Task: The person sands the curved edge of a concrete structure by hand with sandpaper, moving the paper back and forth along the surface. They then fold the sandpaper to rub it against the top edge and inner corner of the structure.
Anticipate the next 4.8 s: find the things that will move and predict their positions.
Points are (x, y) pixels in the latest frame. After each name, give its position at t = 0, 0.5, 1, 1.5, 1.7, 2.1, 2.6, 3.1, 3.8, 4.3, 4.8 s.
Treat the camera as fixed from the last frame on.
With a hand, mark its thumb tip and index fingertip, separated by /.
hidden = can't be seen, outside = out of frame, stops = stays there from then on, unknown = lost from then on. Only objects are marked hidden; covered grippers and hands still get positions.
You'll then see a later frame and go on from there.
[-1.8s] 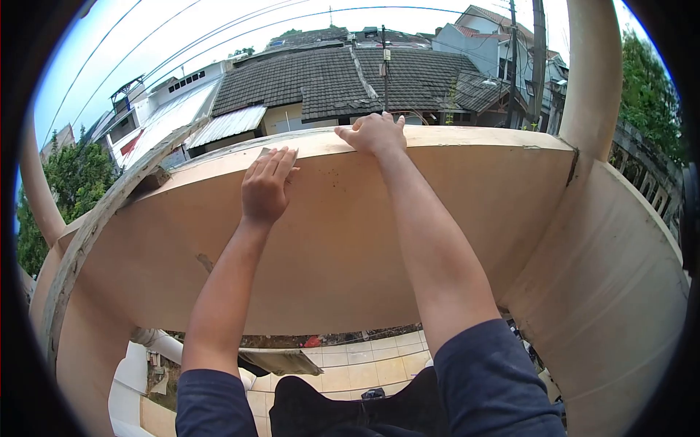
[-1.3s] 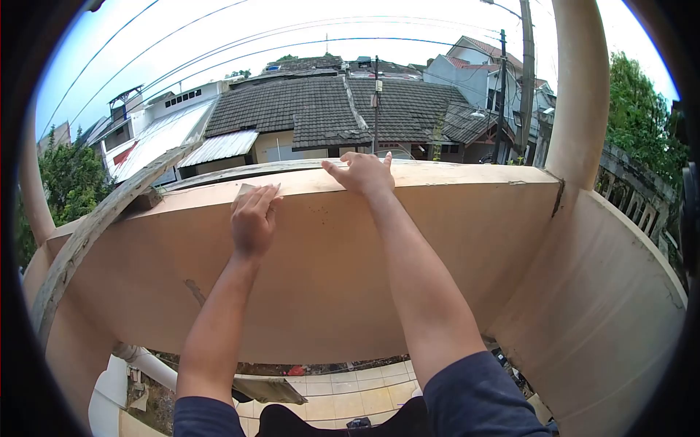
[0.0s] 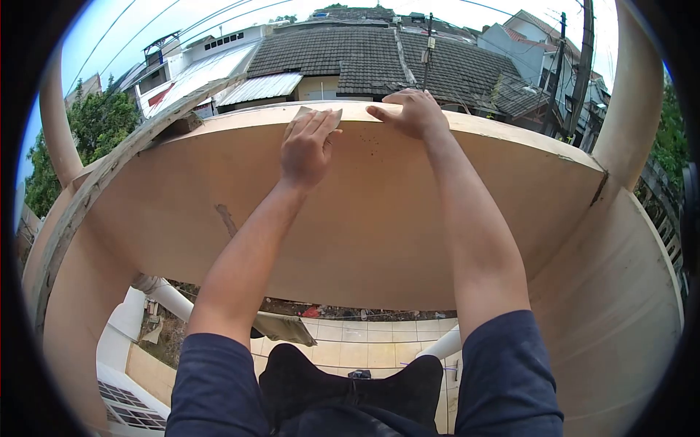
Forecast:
small piece of sandpaper: (317, 116) (327, 110) (309, 118) (303, 119) (310, 121) (339, 117) (315, 113) (320, 112) (318, 123) (333, 132) (324, 120)
left hand: (337, 130)/(337, 110) (344, 128)/(347, 107) (325, 133)/(326, 115) (323, 132)/(325, 112) (325, 133)/(326, 114) (349, 139)/(359, 117) (324, 127)/(323, 105) (335, 131)/(346, 114) (324, 138)/(327, 114) (344, 145)/(350, 120) (333, 134)/(340, 110)
right hand: (366, 112)/(386, 100) (381, 116)/(389, 104) (372, 123)/(391, 107) (371, 125)/(394, 107) (370, 124)/(394, 107) (373, 119)/(394, 101) (370, 118)/(409, 75) (370, 123)/(414, 75) (367, 124)/(402, 76) unknown

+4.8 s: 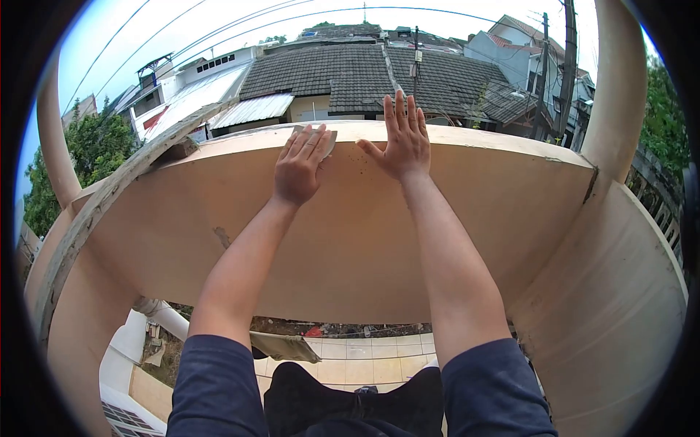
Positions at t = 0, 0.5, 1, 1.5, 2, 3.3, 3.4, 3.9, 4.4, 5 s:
small piece of sandpaper: (313, 142) (329, 150) (311, 147) (293, 148) (313, 130) (352, 163) (359, 168) (351, 167) (346, 166) (328, 158)
left hand: (323, 156)/(328, 132) (336, 171)/(353, 152) (323, 164)/(326, 139) (299, 159)/(302, 134) (324, 139)/(328, 133) (355, 181)/(371, 168) (358, 187)/(376, 177) (355, 182)/(369, 169) (350, 182)/(361, 166) (326, 177)/(338, 159)

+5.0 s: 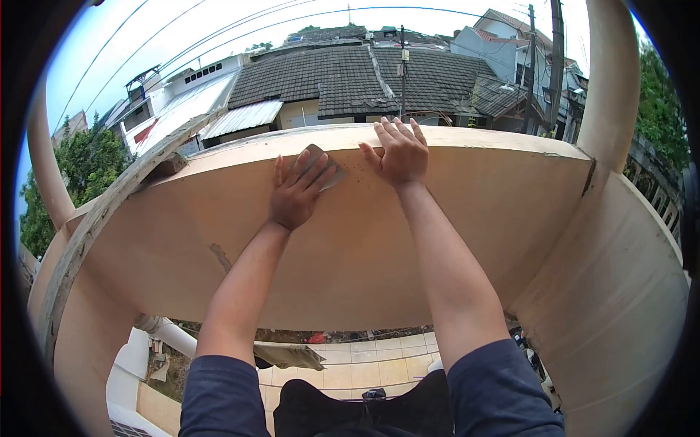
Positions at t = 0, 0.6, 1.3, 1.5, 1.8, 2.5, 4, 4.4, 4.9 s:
small piece of sandpaper: (322, 167) (314, 163) (279, 154) (283, 154) (281, 152) (295, 151) (307, 149) (320, 149) (323, 147)
left hand: (321, 187)/(332, 168) (312, 181)/(322, 158) (286, 160)/(284, 146) (292, 159)/(285, 151) (295, 159)/(289, 152) (328, 167)/(303, 142) (346, 173)/(323, 142) (342, 176)/(333, 144) (354, 164)/(338, 139)

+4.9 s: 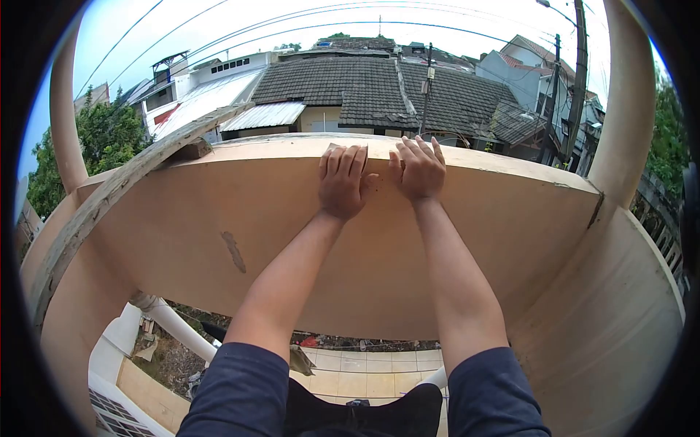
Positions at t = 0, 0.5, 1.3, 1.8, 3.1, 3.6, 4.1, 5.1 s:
small piece of sandpaper: (348, 153) (320, 155) (351, 155) (288, 156) (363, 155) (307, 154) (357, 158) (336, 154)
left hand: (375, 173)/(363, 148) (342, 176)/(334, 150) (366, 179)/(368, 155) (302, 173)/(301, 150) (375, 176)/(377, 152) (324, 165)/(320, 149) (377, 177)/(373, 153) (357, 177)/(354, 150)

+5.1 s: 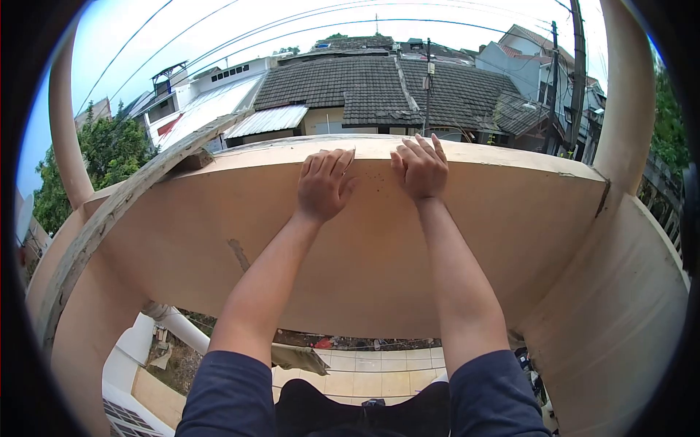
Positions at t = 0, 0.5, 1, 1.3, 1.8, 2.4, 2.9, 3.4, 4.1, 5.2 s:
small piece of sandpaper: (335, 156) (360, 154) (360, 152) (359, 151) (358, 151) (321, 153) (353, 152) (349, 154) (296, 160) (386, 156)
left hand: (357, 178)/(352, 151) (387, 181)/(378, 150) (387, 181)/(375, 149) (392, 183)/(375, 150) (392, 186)/(377, 148) (352, 184)/(336, 148) (376, 194)/(368, 153) (392, 200)/(366, 152) (318, 181)/(306, 157) (381, 170)/(391, 152)
right hand: (397, 152)/(402, 151) (387, 154)/(400, 150) (381, 160)/(401, 148) (389, 154)/(401, 148) (397, 151)/(403, 148) stops

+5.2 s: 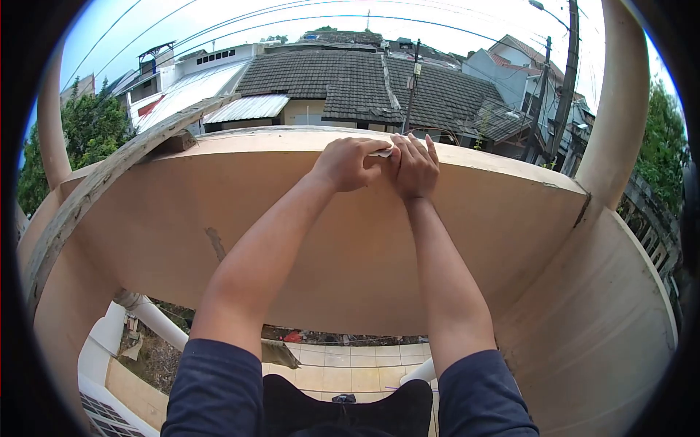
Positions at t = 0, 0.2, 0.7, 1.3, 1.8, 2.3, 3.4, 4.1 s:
small piece of sandpaper: (378, 152) (377, 150) (372, 144) (376, 150) (376, 149) (362, 147) (377, 151) (380, 152)
left hand: (372, 166)/(384, 149) (366, 159)/(381, 133) (375, 146)/(369, 148) (382, 157)/(370, 150) (363, 147)/(354, 139) (352, 131)/(353, 118) (363, 144)/(360, 128) (361, 145)/(358, 129)
right hand: (395, 146)/(395, 136) (394, 149)/(394, 126) (388, 151)/(391, 142) (386, 151)/(396, 152) (380, 156)/(392, 141) (360, 162)/(362, 150) (399, 164)/(396, 154) (409, 159)/(410, 150)

